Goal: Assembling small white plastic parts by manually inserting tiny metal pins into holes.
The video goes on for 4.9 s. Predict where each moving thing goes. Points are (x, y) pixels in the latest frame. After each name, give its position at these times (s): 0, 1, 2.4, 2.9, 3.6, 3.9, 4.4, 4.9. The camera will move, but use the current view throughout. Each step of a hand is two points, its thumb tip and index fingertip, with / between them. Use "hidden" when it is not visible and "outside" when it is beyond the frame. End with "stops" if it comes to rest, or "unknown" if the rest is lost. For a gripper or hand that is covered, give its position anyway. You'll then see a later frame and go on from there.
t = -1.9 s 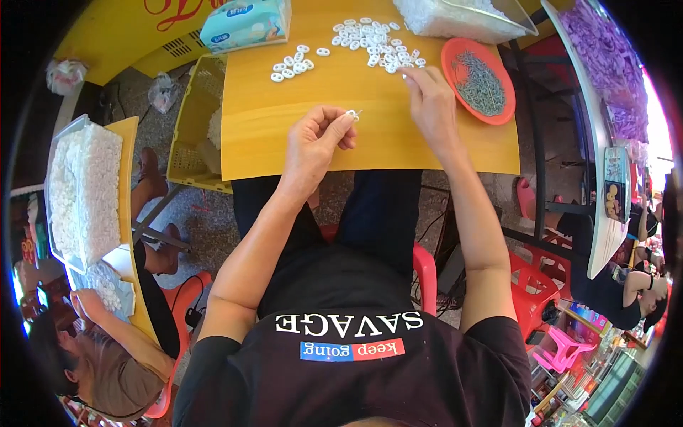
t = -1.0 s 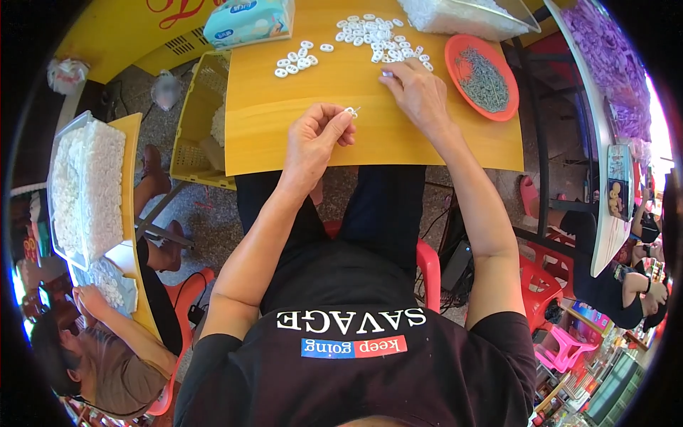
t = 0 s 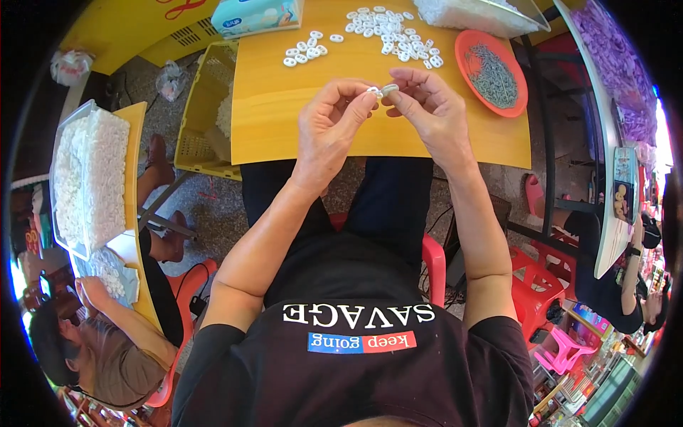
small white plastic insert: (375, 92) (376, 95) (336, 109) (262, 81) hidden hidden hidden hidden
white oval plastic shell: (390, 89) (386, 88) (337, 107) (262, 80) hidden hidden hidden hidden
small white plastic insert: hidden hidden hidden hidden (422, 70) (409, 76) (396, 104) (393, 103)
left hand: (371, 97)/(371, 91) (376, 100)/(373, 100) (337, 115)/(359, 108) (264, 80)/(275, 67) (211, 89)/(197, 77) (352, 95)/(358, 87) (393, 105)/(393, 104) (386, 102)/(389, 100)
right hand: (393, 94)/(390, 75) (394, 95)/(390, 78) (354, 115)/(363, 66) (387, 87)/(385, 73) (425, 73)/(429, 72) (415, 78)/(414, 70) (416, 103)/(417, 94) (478, 72)/(478, 70)

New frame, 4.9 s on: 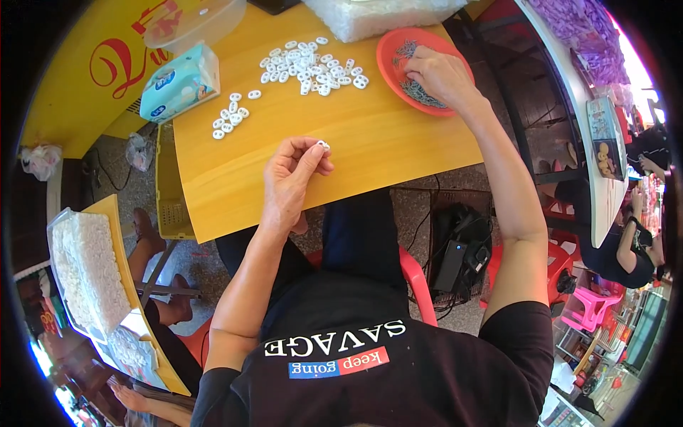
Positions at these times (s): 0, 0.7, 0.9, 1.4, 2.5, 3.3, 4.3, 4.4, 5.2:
small white plastic insert: (323, 145) (316, 146) (308, 152) (303, 163) (303, 166) hidden (308, 166) (309, 163) (294, 154)
tiny metal pin: hidden hidden (320, 147) (312, 159) (310, 165) (305, 164) hidden hidden (301, 151)
left hand: (316, 147)/(320, 142) (311, 149)/(314, 146) (306, 158)/(310, 156) (302, 169)/(304, 165) (305, 172)/(307, 172) unknown
right hand: (414, 73)/(413, 70) (359, 109)/(350, 101) (329, 138)/(323, 137) (319, 151)/(313, 151) (316, 162)/(318, 159) (312, 159)/(317, 150) (319, 164)/(324, 162) (318, 162)/(323, 160) (343, 106)/(343, 98)

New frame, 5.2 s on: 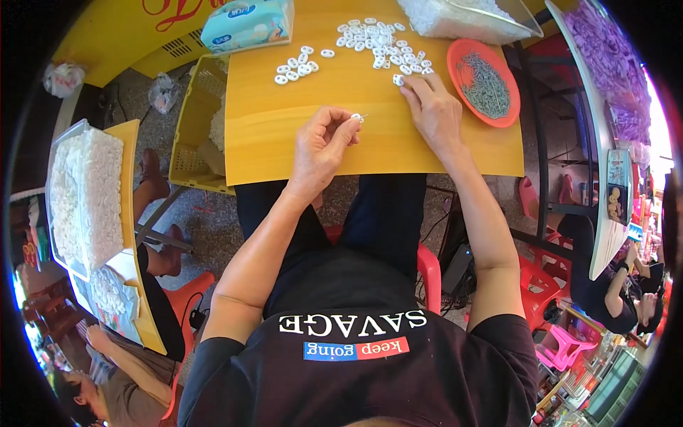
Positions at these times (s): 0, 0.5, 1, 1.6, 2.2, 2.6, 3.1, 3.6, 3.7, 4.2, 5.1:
small white plastic insert: (356, 117) (358, 119) (359, 119) (361, 110) (365, 112) (372, 114) (373, 110) (371, 110) (370, 111) (374, 120) (319, 148)
white oval plastic shell: (398, 80) (405, 87) (408, 78) (380, 99) (383, 102) (392, 101) (392, 102) (385, 103) (383, 104) (379, 117) (319, 147)
left hand: (356, 122)/(354, 122) (359, 124)/(356, 124) (358, 123)/(357, 123) (363, 116)/(361, 114) (364, 119)/(364, 113) (372, 120)/(371, 116) (375, 114)/(373, 114) (374, 114)/(372, 117) (373, 115)/(371, 118) (376, 128)/(374, 130) (321, 158)/(345, 154)
right hand: (406, 90)/(408, 82) (407, 91)/(410, 84) (408, 80)/(404, 68) (392, 105)/(385, 96) (393, 105)/(387, 93) (401, 100)/(391, 91) (405, 102)/(397, 90) (394, 110)/(391, 96) (393, 113)/(391, 100) (389, 125)/(387, 112) (339, 154)/(340, 105)

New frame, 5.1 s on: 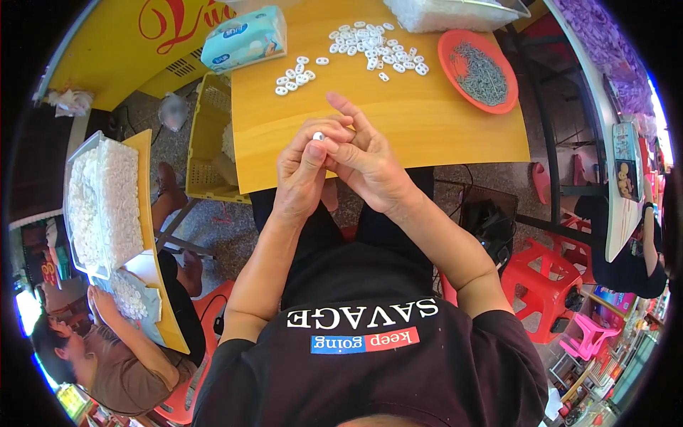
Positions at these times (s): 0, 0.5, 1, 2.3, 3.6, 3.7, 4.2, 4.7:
small white plastic insert: (318, 137) (239, 131) (196, 131) hidden hidden hidden hidden hidden
white oval plastic shell: (318, 136) (239, 130) (196, 131) hidden hidden hidden hidden hidden
small white plastic insert: (383, 77) (383, 77) (383, 77) (369, 97) (369, 113) (370, 112) (370, 104) (365, 109)
left hand: (319, 143)/(342, 140) (316, 125)/(340, 124) (209, 128)/(192, 119) (368, 106)/(371, 99) (364, 113)/(369, 109) (364, 113)/(369, 109) (366, 108)/(370, 104) (362, 117)/(363, 111)
right hand: (335, 139)/(335, 99) (332, 130)/(335, 101) (406, 73)/(405, 69) (382, 106)/(379, 95) (454, 62)/(456, 60) (454, 61)/(456, 59) (428, 71)/(420, 63) (384, 104)/(375, 102)

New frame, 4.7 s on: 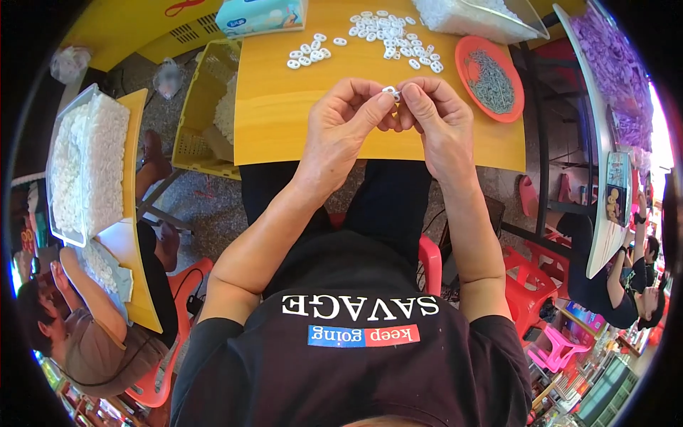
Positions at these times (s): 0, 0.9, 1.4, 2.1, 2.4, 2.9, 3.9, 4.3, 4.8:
small white plastic insert: (391, 92) (394, 97) (390, 99) (390, 120) (391, 112) (391, 113) (374, 103) (366, 99) (378, 102)
tiny metal pin: (398, 95) (402, 101) (397, 102) hidden hidden hidden hidden (374, 98) (386, 104)
white oval plastic shell: (414, 64) (414, 64) (414, 64) (414, 64) (414, 64) (414, 64) (416, 65) (407, 86) (397, 96)
left hand: (387, 99)/(388, 94) (392, 103)/(392, 104) (391, 105)/(390, 106) (391, 122)/(390, 125) (394, 115)/(391, 117) (394, 116)/(391, 118) unknown
right hand: (411, 91)/(400, 87) (413, 97)/(406, 95) (403, 103)/(401, 102) (403, 120)/(412, 120) (406, 112)/(413, 110) (409, 108)/(417, 106) (419, 67)/(423, 65) (409, 90)/(411, 83) (410, 97)/(401, 90)

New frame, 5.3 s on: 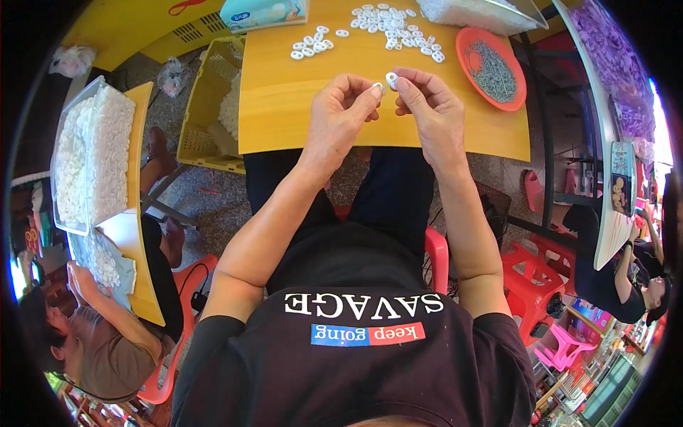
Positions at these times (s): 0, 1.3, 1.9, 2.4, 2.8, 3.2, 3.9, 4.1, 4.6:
small white plastic insert: (378, 86) (370, 91) (343, 90) (223, 79) hidden hidden hidden hidden hidden
white oval plastic shell: (392, 80) (377, 83) (349, 84) (224, 76) hidden hidden hidden hidden hidden
small white plastic insert: hidden hidden hidden hidden hidden (395, 51) (389, 84) (386, 95) (383, 98)
left hand: (379, 89)/(376, 92) (366, 90)/(375, 87) (346, 95)/(366, 90) (232, 79)/(224, 67) (229, 86)/(218, 72) (322, 91)/(323, 74) (392, 93)/(392, 86) (387, 98)/(388, 91) (381, 101)/(381, 95)
right hand: (402, 81)/(397, 73) (391, 87)/(384, 69) (361, 94)/(366, 63) (410, 58)/(409, 52) (405, 63)/(408, 58) (396, 55)/(399, 51) (396, 89)/(398, 90) (424, 78)/(427, 75) (470, 61)/(472, 59)

